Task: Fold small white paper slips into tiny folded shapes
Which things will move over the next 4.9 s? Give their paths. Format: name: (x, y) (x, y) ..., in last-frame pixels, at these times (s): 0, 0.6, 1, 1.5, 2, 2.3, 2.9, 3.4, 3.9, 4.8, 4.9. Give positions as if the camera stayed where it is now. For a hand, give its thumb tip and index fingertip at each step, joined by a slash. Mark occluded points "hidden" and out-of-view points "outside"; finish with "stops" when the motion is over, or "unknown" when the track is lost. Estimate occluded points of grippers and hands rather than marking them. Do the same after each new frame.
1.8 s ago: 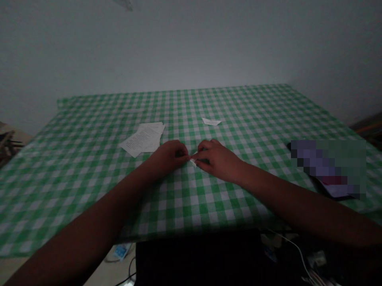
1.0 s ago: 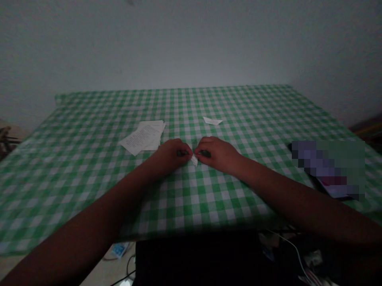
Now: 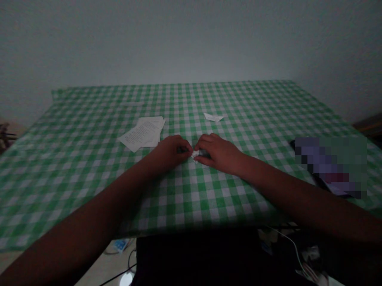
left hand: (190, 154)/(191, 156) (190, 154)/(192, 155) (190, 154)/(192, 156) (191, 154)/(192, 156) (192, 153)/(192, 156) (190, 153)/(192, 155) (191, 154)/(193, 154) (194, 160)/(195, 158) stops
right hand: (195, 160)/(195, 153) (198, 169)/(194, 154) (197, 154)/(196, 154) (198, 157)/(195, 154) (199, 156)/(196, 153) (197, 158)/(196, 154) (200, 157)/(198, 150) (198, 157)/(201, 152) (205, 148)/(208, 150) (205, 150)/(210, 149) (207, 148)/(212, 148)

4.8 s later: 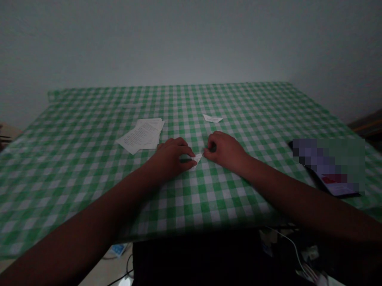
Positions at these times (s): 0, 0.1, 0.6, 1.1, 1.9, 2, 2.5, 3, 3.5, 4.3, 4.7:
left hand: (195, 164)/(194, 158) (195, 164)/(194, 158) (194, 164)/(194, 158) (194, 163)/(194, 159) (191, 158)/(193, 158) (191, 159)/(193, 159) (196, 163)/(194, 159) (194, 157)/(195, 157) (193, 160)/(198, 154) (195, 156)/(196, 154) (194, 156)/(196, 154)
right hand: (205, 151)/(210, 151) (207, 149)/(211, 149) (204, 151)/(210, 152) (203, 153)/(211, 155) (201, 156)/(209, 158) (203, 153)/(210, 156) (205, 151)/(205, 151) (205, 156)/(205, 158) (202, 156)/(198, 154) (196, 157)/(195, 152) (195, 158)/(195, 152)

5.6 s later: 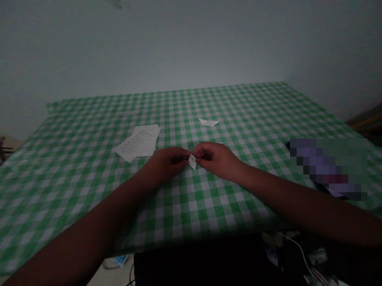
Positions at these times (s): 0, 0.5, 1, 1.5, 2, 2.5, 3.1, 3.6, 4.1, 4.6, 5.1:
left hand: (190, 162)/(193, 158) (188, 164)/(195, 159) (187, 166)/(197, 165) (186, 169)/(197, 169) (183, 171)/(195, 173) (183, 181)/(194, 181) (190, 169)/(192, 166) (188, 166)/(192, 168) (189, 171)/(192, 170) (185, 160)/(187, 161) (192, 170)/(193, 166)
right hand: (196, 161)/(192, 158) (199, 161)/(195, 161) (199, 164)/(197, 166) (200, 166)/(195, 170) (198, 169)/(195, 170) (195, 169)/(197, 167) (194, 172)/(195, 167) (196, 171)/(194, 165) (194, 171)/(194, 166) (196, 168)/(195, 171) (199, 165)/(199, 167)

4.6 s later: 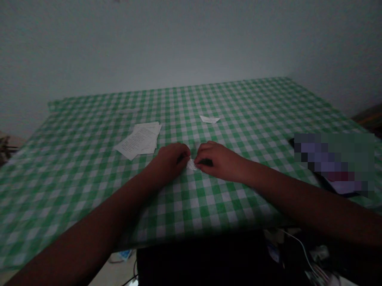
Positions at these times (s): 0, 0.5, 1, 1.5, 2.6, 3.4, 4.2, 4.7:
left hand: (186, 157)/(188, 159) (193, 168)/(194, 163) (195, 168)/(193, 163) (189, 165)/(196, 165) (190, 166)/(197, 169) (193, 168)/(198, 163) (193, 168)/(197, 170) (190, 169)/(195, 169)
right hand: (197, 166)/(197, 168) (201, 162)/(200, 164) (199, 163)/(200, 164) (200, 165)/(199, 167) (199, 158)/(202, 158) (199, 160)/(200, 161) (200, 163)/(200, 162) (199, 155)/(201, 157)

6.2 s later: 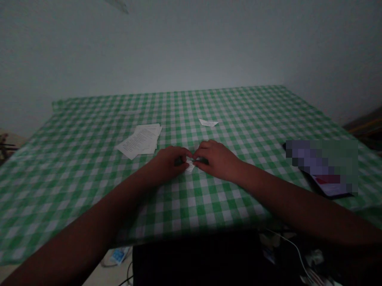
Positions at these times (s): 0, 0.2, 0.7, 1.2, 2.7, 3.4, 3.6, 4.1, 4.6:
small folded white paper slip: (190, 162) (189, 162) (190, 164) (190, 158) (192, 160) (192, 158) (193, 156) (192, 154) (192, 157)
left hand: (187, 164)/(192, 158) (188, 165)/(190, 157) (187, 164)/(191, 161) (188, 161)/(187, 161) (187, 156)/(186, 155) (183, 159)/(187, 157) (188, 161)/(185, 158) (187, 156)/(181, 156) (185, 157)/(189, 156)
right hand: (195, 164)/(195, 161) (194, 163)/(195, 161) (192, 170)/(195, 165) (193, 162)/(195, 161) (199, 156)/(200, 158) (202, 155)/(198, 156) (202, 154)/(197, 154) (199, 153)/(200, 154) (203, 154)/(196, 157)

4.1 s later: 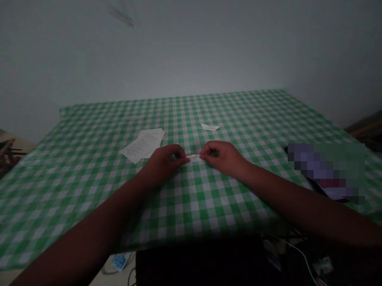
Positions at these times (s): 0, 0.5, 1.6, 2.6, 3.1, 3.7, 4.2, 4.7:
left hand: (189, 159)/(184, 160) (188, 161)/(192, 160) (184, 172)/(194, 167) (183, 176)/(192, 167) (186, 173)/(195, 164) (187, 174)/(200, 163) stops
right hand: (202, 156)/(202, 157) (205, 157)/(199, 161) (204, 169)/(195, 163) (211, 163)/(202, 158) (205, 162)/(199, 159) (201, 159)/(202, 159) (207, 150)/(208, 152) (204, 153)/(206, 154)

